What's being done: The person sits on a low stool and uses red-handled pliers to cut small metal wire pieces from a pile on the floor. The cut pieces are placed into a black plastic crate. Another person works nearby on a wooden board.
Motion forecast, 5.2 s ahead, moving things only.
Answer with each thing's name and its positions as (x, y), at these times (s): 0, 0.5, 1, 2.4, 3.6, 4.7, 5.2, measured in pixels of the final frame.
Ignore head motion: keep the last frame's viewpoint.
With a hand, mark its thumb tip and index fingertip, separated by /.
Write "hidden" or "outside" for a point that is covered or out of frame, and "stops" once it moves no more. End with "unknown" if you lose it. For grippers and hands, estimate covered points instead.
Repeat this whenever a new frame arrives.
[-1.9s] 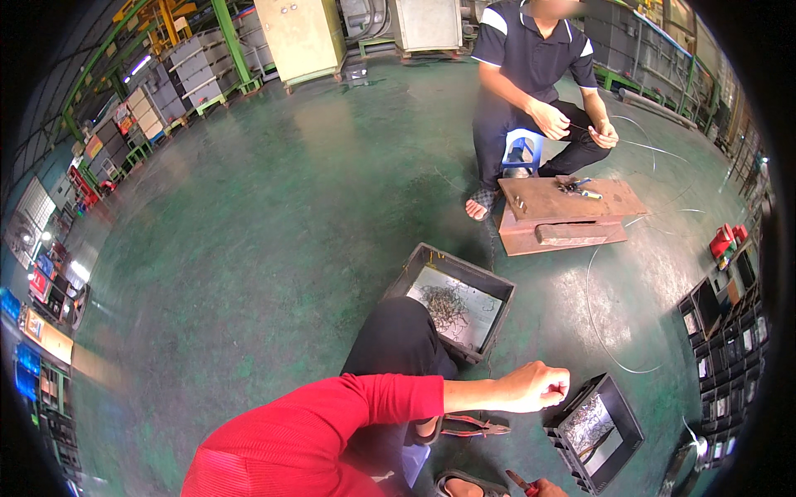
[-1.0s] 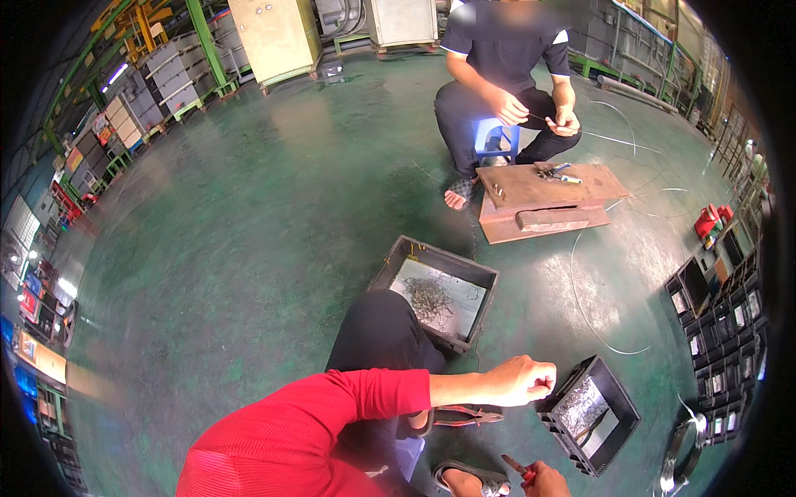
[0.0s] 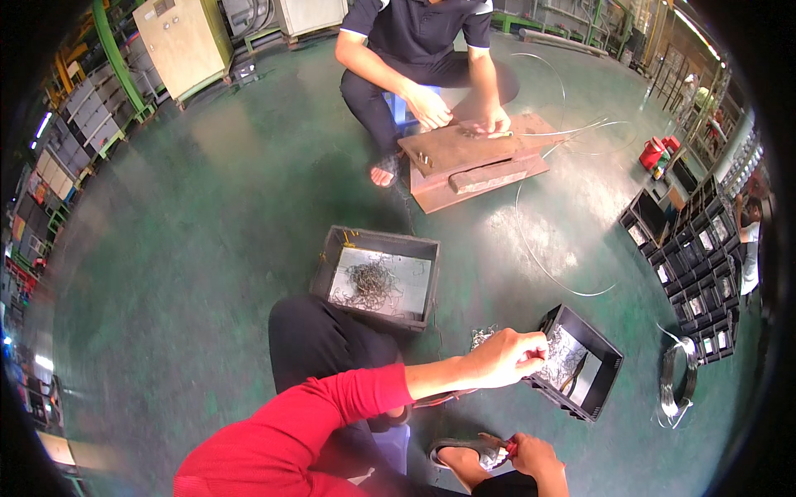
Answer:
red-handled cutting pliers: (509, 449) (537, 425) (534, 410) (521, 414) (533, 419) (537, 414) (513, 454)
small bent wire piece: hidden hidden (523, 353) (522, 373) (534, 394) (532, 381) hidden
left hand: (540, 364)/(538, 358) (522, 339)/(522, 337) (519, 356)/(524, 346) (518, 373)/(521, 371) (533, 404)/(538, 388) (533, 373)/(531, 381) (558, 359)/(558, 350)
right hand: (512, 454)/(515, 446) (519, 432)/(523, 424) (517, 417)/(524, 413) (508, 419)/(513, 417) (518, 417)/(531, 413) (524, 412)/(536, 408) (516, 456)/(519, 448)

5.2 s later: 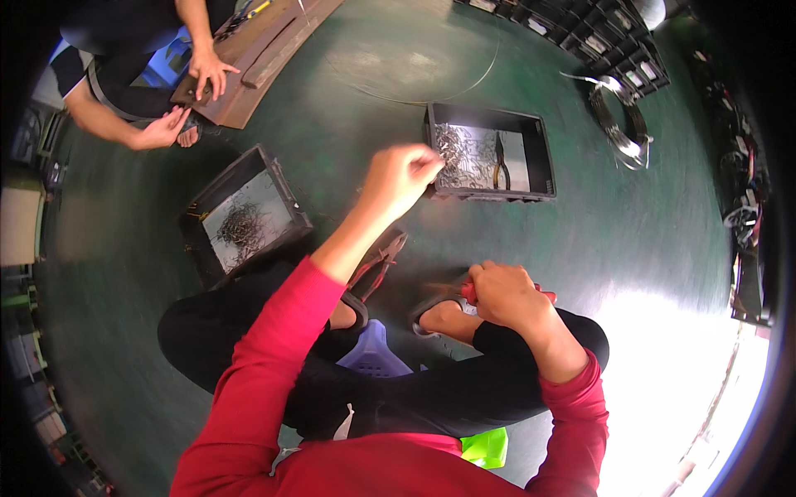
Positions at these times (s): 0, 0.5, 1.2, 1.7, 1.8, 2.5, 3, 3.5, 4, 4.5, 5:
red-handled cutting pliers: (479, 292) (485, 307) (487, 300) (503, 238) (496, 232) (439, 248) (417, 256) (443, 243) (440, 246) (442, 251) (443, 252)
small bent wire piece: hidden hidden hidden (403, 166) (401, 174) (350, 178) (372, 188) (389, 198) (397, 205) (401, 215) (403, 214)
left hand: (443, 165)/(438, 155) (358, 170)/(357, 170) (386, 196)/(381, 194) (397, 169)/(396, 171) (396, 176)/(395, 179) (350, 181)/(359, 172) (346, 188)/(353, 177) (356, 198)/(375, 181) (381, 216)/(405, 204) (385, 221)/(411, 215) (385, 219)/(411, 215)
right hand: (484, 294)/(481, 281) (486, 311)/(486, 293) (489, 305)/(486, 287) (494, 253)/(501, 245) (479, 249)/(483, 240) (416, 265)/(416, 261) (392, 273)/(387, 273) (427, 260)/(441, 250) (422, 267)/(428, 259) (423, 276)/(432, 269) (425, 274)/(435, 265)

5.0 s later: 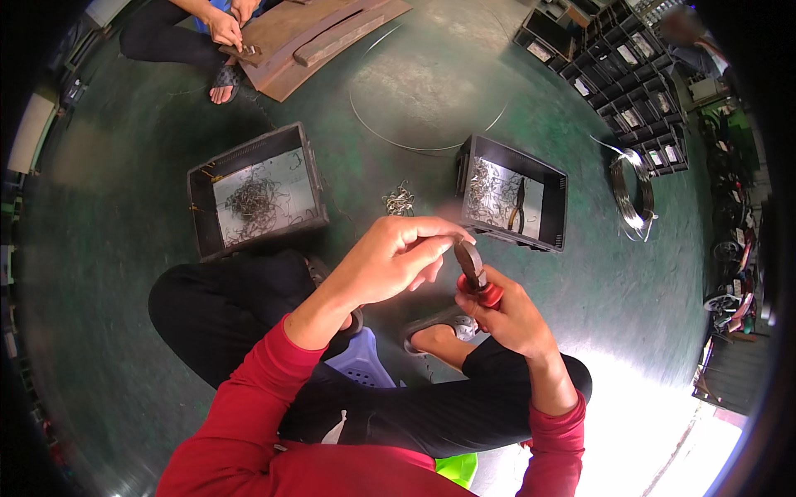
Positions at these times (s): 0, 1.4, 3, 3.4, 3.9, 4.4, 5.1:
red-handled cutting pliers: (478, 282) (491, 274) (500, 279) (510, 271) (504, 267) (498, 265) (505, 257)
red-and-black combination pliers: (383, 276) (383, 276) (383, 276) (392, 267) (450, 244) (455, 244) (459, 255)
small bent wire piece: (455, 239) (471, 240) (490, 210) (503, 197) (499, 198) stops
left hand: (446, 240)/(468, 242) (458, 249)/(474, 234) (377, 295)/(373, 264) (380, 288)/(378, 268) (437, 266)/(440, 258) (436, 272)/(439, 252) (444, 288)/(448, 264)
right hand: (458, 299)/(466, 292) (471, 270)/(486, 260) (482, 268)/(475, 286) (497, 260)/(484, 288) (487, 251)/(483, 275) (479, 253)/(482, 271) (490, 258)/(517, 256)

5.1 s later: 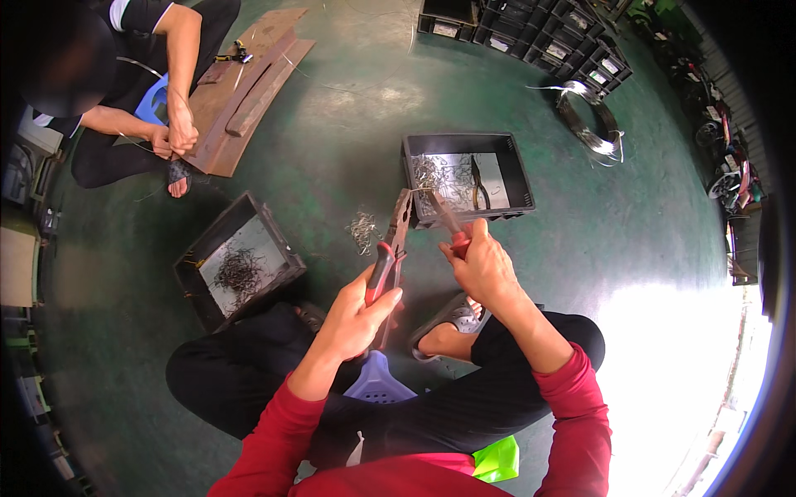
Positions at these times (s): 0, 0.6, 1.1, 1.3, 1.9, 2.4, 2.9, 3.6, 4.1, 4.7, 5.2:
red-handled cutting pliers: (459, 240) (469, 246) (454, 266) (447, 281) (447, 271) (445, 272) (454, 266) (458, 244) (462, 239) (464, 235) (471, 239)
red-and-black combination pliers: (389, 257) (383, 257) (348, 294) (348, 294) (348, 294) (348, 294) (348, 294) (375, 266) (411, 233) stops
small bent wire piece: (420, 190) (439, 183) (416, 202) (406, 211) (389, 207) (394, 224) (403, 204) (427, 184) (432, 174) (438, 171) hidden
left hand: (399, 292)/(400, 268) (388, 280)/(378, 256) (378, 217)/(385, 201) (395, 210)/(406, 200) (379, 216)/(385, 208) (381, 230)/(387, 222) (354, 246)/(338, 232) (378, 282)/(375, 281) (396, 260)/(395, 243) (400, 267)/(396, 230) (401, 265)/(398, 228)
right hand: (444, 247)/(471, 234) (453, 229)/(449, 257) (456, 252)/(437, 294) (441, 288)/(418, 297) (437, 300)/(418, 272) (436, 297)/(432, 274) (436, 275)/(440, 274) (433, 248)/(441, 255) (441, 238)/(455, 253) (445, 234)/(464, 239) (448, 232)/(455, 252)

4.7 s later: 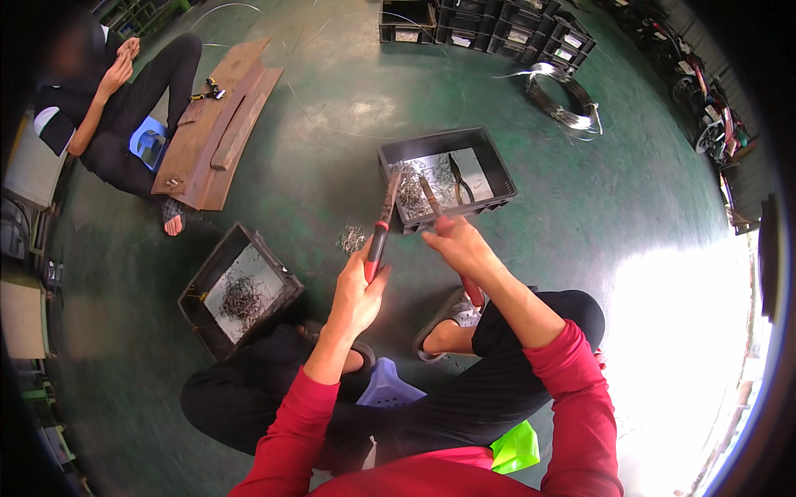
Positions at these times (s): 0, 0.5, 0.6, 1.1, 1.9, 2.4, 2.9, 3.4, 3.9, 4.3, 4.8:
red-handled cutting pliers: (445, 231) (449, 232) (449, 233) (452, 239) (455, 235) (436, 262) (437, 262) (429, 265) (413, 284) (402, 287) (396, 288)
red-and-black combination pliers: (379, 232) (375, 228) (376, 226) (383, 226) (378, 280) (360, 300) stops
small bent wire piece: (409, 174) hidden hidden hidden hidden (377, 237) (354, 233) (361, 232) (344, 237) (351, 237) (353, 235)
left hand: (386, 270)/(378, 236) (385, 268)/(376, 233) (385, 268)/(376, 231) (379, 265)/(372, 224) (386, 292)/(375, 272) (367, 248)/(368, 236) (353, 242)/(364, 236) (357, 241)/(359, 233) (336, 238)/(335, 229) (340, 240)/(340, 231) (344, 241)/(344, 231)
right hand: (426, 233)/(447, 235) (425, 230)/(436, 248) (426, 225)/(433, 245) (433, 221)/(433, 247) (433, 241)/(452, 236) (429, 273)/(439, 247) (426, 279)/(428, 245) (412, 281)/(416, 256) (392, 302)/(393, 296) (383, 301)/(385, 304) (372, 296)/(379, 305)

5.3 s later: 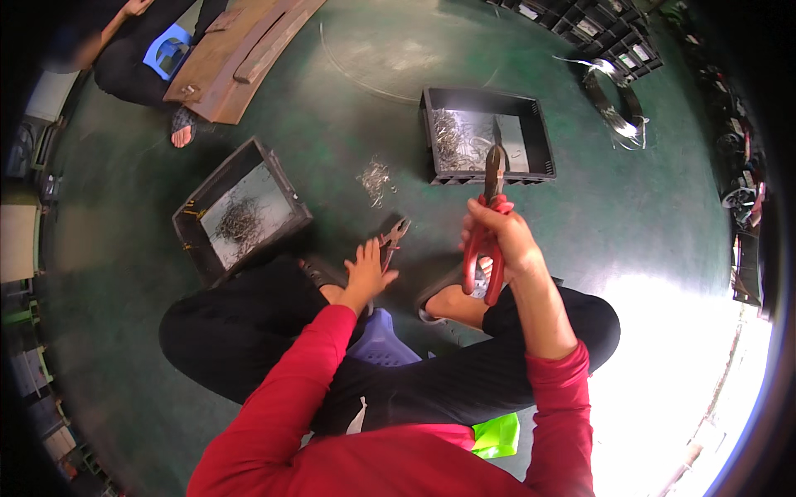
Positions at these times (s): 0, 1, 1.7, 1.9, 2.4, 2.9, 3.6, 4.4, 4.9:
red-handled cutting pliers: (490, 215) (457, 217) (446, 223) (448, 222) (448, 223) (450, 228) (459, 230) (469, 223) (454, 239)
red-and-black combination pliers: (388, 247) (410, 215) (407, 211) (410, 208) (414, 210) (409, 212) (415, 222) (405, 224) (384, 259)
small bent wire piece: (416, 162) (445, 149) (434, 156) (436, 153) (436, 152) (437, 159) (440, 162) hidden hidden
left hand: (387, 267)/(371, 235) (406, 239)/(409, 220) (401, 240)/(401, 218) (398, 241)/(398, 205) (399, 237)/(398, 221) (384, 237)/(391, 196) (400, 255)/(399, 246) (400, 252)/(396, 227) (391, 184)/(393, 169)
right hand: (470, 201)/(469, 210) (437, 203)/(450, 217) (425, 210)/(436, 227) (426, 208)/(434, 231) (427, 208)/(436, 228) (426, 214)/(431, 238) (438, 218)/(455, 231) (447, 210)/(453, 225) (449, 221)/(429, 245)

